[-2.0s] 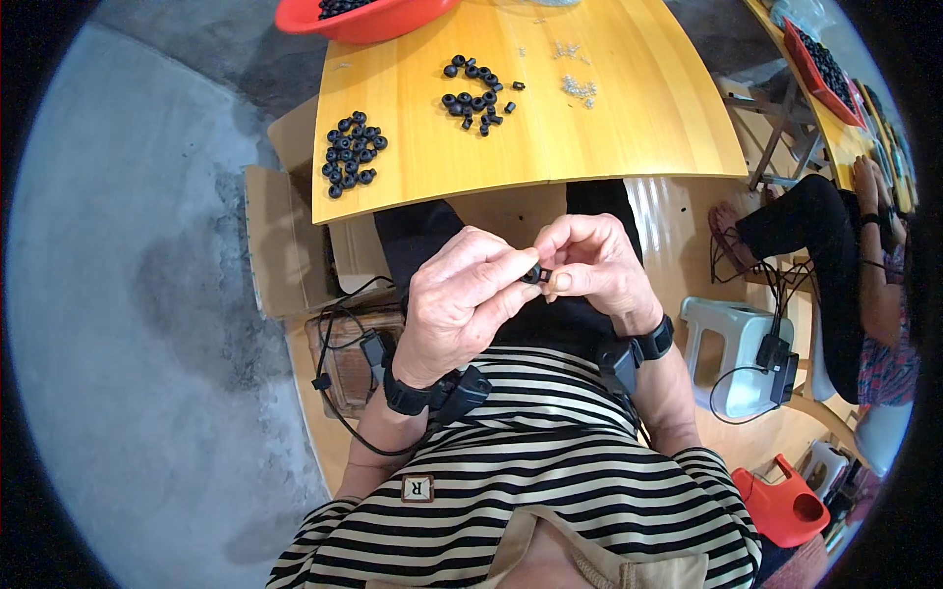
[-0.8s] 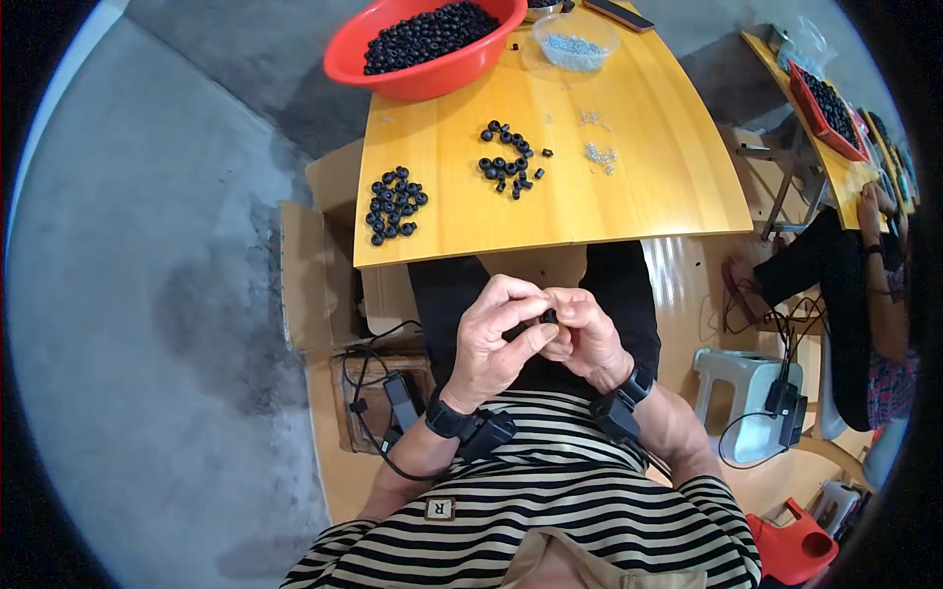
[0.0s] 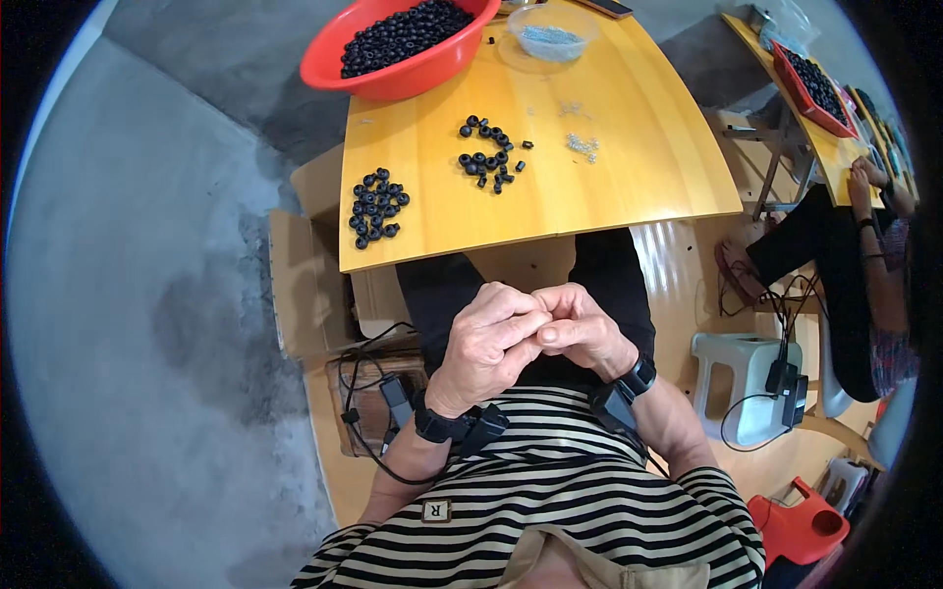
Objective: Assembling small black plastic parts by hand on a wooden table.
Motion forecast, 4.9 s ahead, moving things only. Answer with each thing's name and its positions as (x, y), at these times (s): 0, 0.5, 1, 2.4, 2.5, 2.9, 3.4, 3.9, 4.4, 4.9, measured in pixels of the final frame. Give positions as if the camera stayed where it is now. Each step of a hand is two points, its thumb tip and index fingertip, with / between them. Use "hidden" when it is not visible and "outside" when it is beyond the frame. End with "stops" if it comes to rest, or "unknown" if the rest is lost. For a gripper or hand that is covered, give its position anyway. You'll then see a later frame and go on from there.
left hand: (547, 336)/(549, 319) (543, 338)/(550, 312) (540, 333)/(543, 308) (532, 326)/(527, 292) (532, 328)/(526, 291) (528, 321)/(526, 289) (530, 328)/(525, 291) (525, 336)/(518, 295) (531, 335)/(528, 296) (533, 333)/(528, 297)
right hand: (539, 332)/(551, 334) (536, 332)/(540, 328) (528, 320)/(530, 320) (548, 309)/(539, 299) (550, 314)/(539, 299) (547, 320)/(540, 299) (549, 317)/(546, 299) (555, 322)/(554, 298) (553, 322)/(550, 304) (551, 324)/(547, 304)

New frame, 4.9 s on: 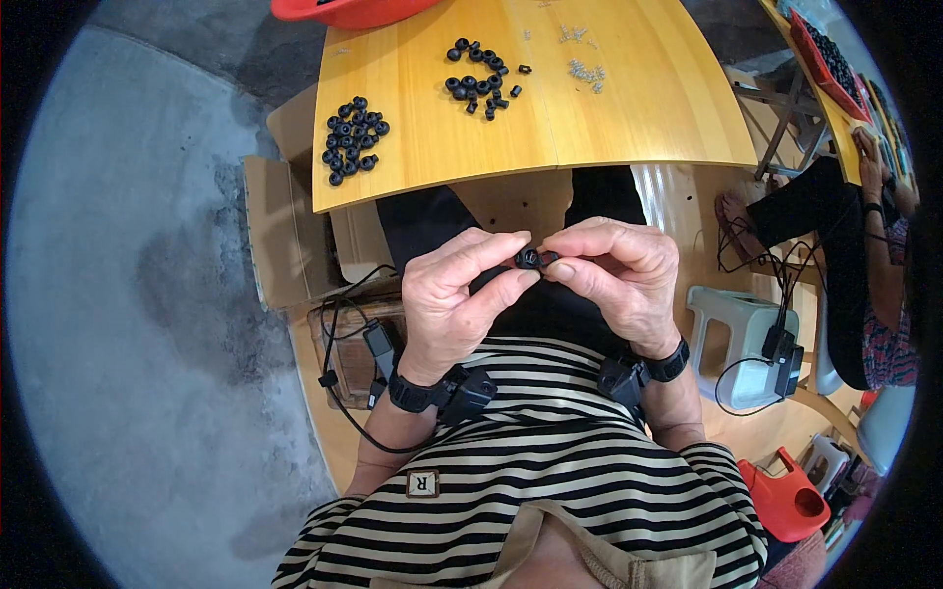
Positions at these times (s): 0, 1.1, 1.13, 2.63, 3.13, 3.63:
round black plastic shell: (526, 259) (524, 259) (525, 259) (524, 273) (542, 279) hidden
small black plastic plunger: (548, 258) (542, 259) (541, 259) (539, 276) (552, 281) hidden
left hand: (532, 279)/(528, 237) (526, 281)/(525, 235) (526, 281)/(526, 234) (520, 289)/(524, 256) (546, 302)/(552, 259) (537, 285)/(544, 257)
right hand: (554, 269)/(549, 246) (551, 272)/(548, 253) (550, 271)/(548, 253) (545, 284)/(549, 264) (559, 287)/(531, 273) (536, 272)/(545, 282)

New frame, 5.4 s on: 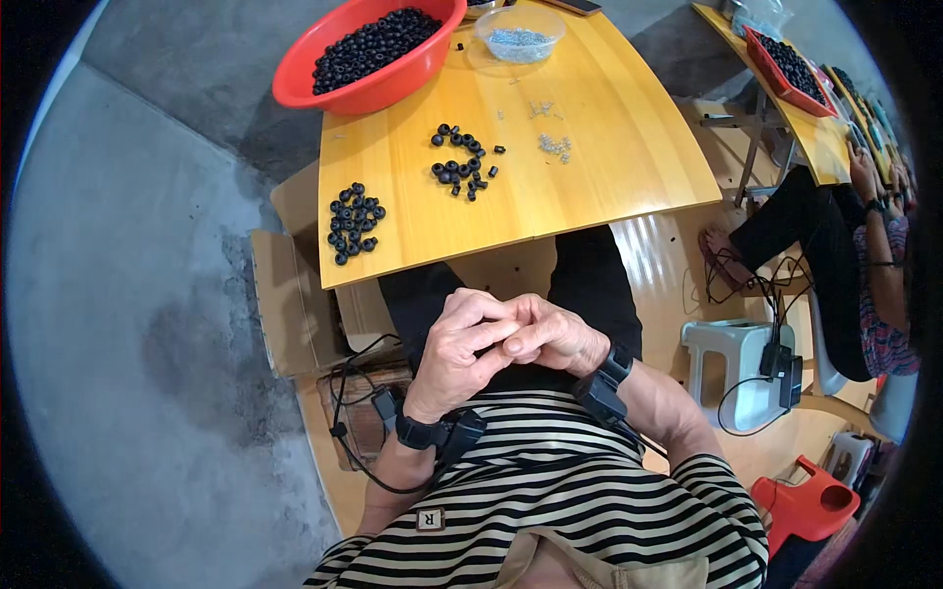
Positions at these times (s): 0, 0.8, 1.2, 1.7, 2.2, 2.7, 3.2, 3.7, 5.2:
round black plastic shell: hidden hidden (467, 301) (326, 263) (334, 256) stops
round black plastic shell: (445, 177) (445, 177) (445, 177) (445, 177) (445, 177) (445, 177) (445, 176) (429, 191) (473, 278)
left hand: (517, 348)/(518, 330) (513, 340)/(513, 322) (467, 314)/(462, 291) (335, 264)/(321, 262) (330, 263)/(323, 255) (378, 253)/(364, 239) (441, 185)/(438, 167) (436, 196)/(429, 183) (474, 289)/(473, 267)
right hand: (506, 346)/(495, 338) (497, 334)/(487, 332) (489, 294)/(496, 314) (538, 169)/(541, 179) (538, 172)/(543, 182) (543, 163)/(539, 182) (542, 161)/(539, 185) (538, 163)/(541, 186) (508, 257)/(505, 249)

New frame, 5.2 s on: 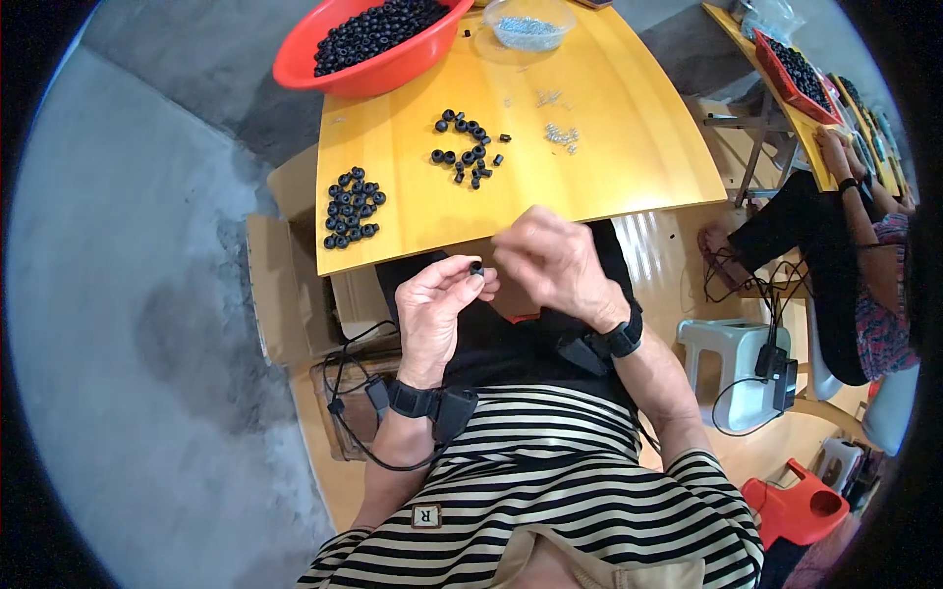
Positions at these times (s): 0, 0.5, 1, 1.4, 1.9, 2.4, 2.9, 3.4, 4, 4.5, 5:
round black plastic shell: (476, 268) (484, 271) (486, 271) (488, 272) (492, 275) (502, 290) (502, 298) (489, 291) (475, 284) (480, 289) (511, 315)
small black plastic plunger: (476, 183) (476, 183) (476, 183) (476, 183) (476, 183) (476, 183) (476, 183) (476, 183) (476, 183) (516, 210) (526, 291)
tiny metal spring: hidden hidden hidden hidden hidden (513, 293) hidden hidden (478, 284) (483, 287) (514, 315)
left hand: (476, 280)/(476, 257) (483, 282)/(483, 262) (484, 282)/(483, 262) (489, 286)/(487, 264) (492, 287)/(489, 264) (505, 308)/(499, 275) (508, 317)/(502, 283) (504, 309)/(497, 278) (484, 299)/(475, 272) (488, 305)/(479, 275) (515, 334)/(511, 299)
right hand: (513, 248)/(510, 239) (571, 166)/(560, 147) (584, 151)/(583, 138) (574, 113)/(573, 108) (570, 110)/(572, 109) (523, 294)/(528, 297) (513, 291)/(523, 300) (497, 286)/(504, 304) (492, 186)/(489, 174) (519, 208)/(513, 205) (535, 286)/(528, 281)

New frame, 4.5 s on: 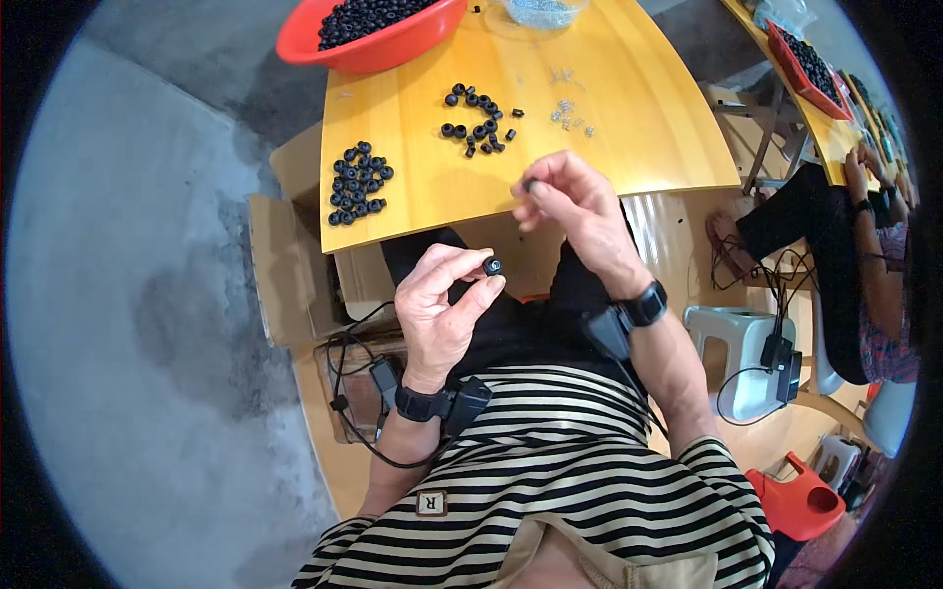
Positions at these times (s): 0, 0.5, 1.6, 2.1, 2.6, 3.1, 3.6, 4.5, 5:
round black plastic shell: (492, 267) (524, 295) (518, 286) (519, 284) stops
small black plastic plunger: (529, 186) (540, 269) (544, 263) (540, 279) (540, 281) (534, 285) stops
tiny metal spring: (495, 265) (527, 295) (519, 286) (521, 283) (524, 283) hidden hidden hidden hidden
left hand: (500, 284)/(491, 253) (527, 314)/(524, 277) (523, 308)/(516, 269) (524, 305)/(518, 269) stops
right hand: (532, 184)/(526, 181) (549, 265)/(541, 259) (549, 272)/(548, 254) (544, 293)/(545, 272) (542, 292)/(544, 275) (536, 297)/(539, 276) (541, 296)/(540, 282) stops

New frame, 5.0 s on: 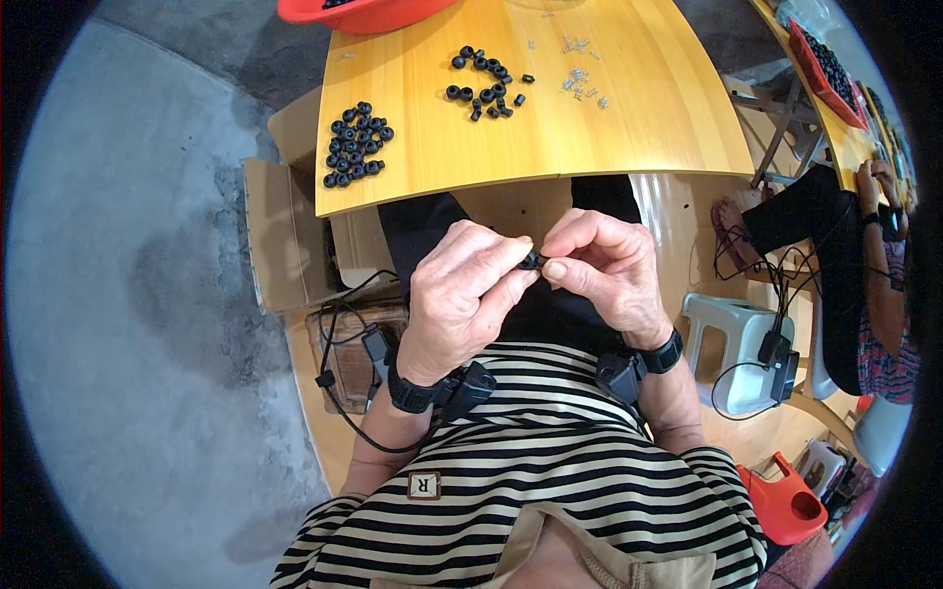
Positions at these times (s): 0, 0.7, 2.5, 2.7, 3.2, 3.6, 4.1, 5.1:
round black plastic shell: (529, 261) (542, 275) hidden hidden hidden hidden hidden (358, 195)
left hand: (528, 275)/(528, 241) (548, 294)/(550, 255) (541, 292)/(546, 270) (541, 292)/(546, 271) (542, 318)/(544, 295) (541, 309)/(545, 286) (532, 298)/(535, 276) (368, 194)/(352, 196)
right hand: (546, 269)/(551, 259) (559, 281)/(533, 269) (533, 287)/(516, 270) (529, 284)/(508, 264) (527, 311)/(524, 299) (524, 309)/(502, 286) (521, 283)/(508, 284) (551, 121)/(554, 135)

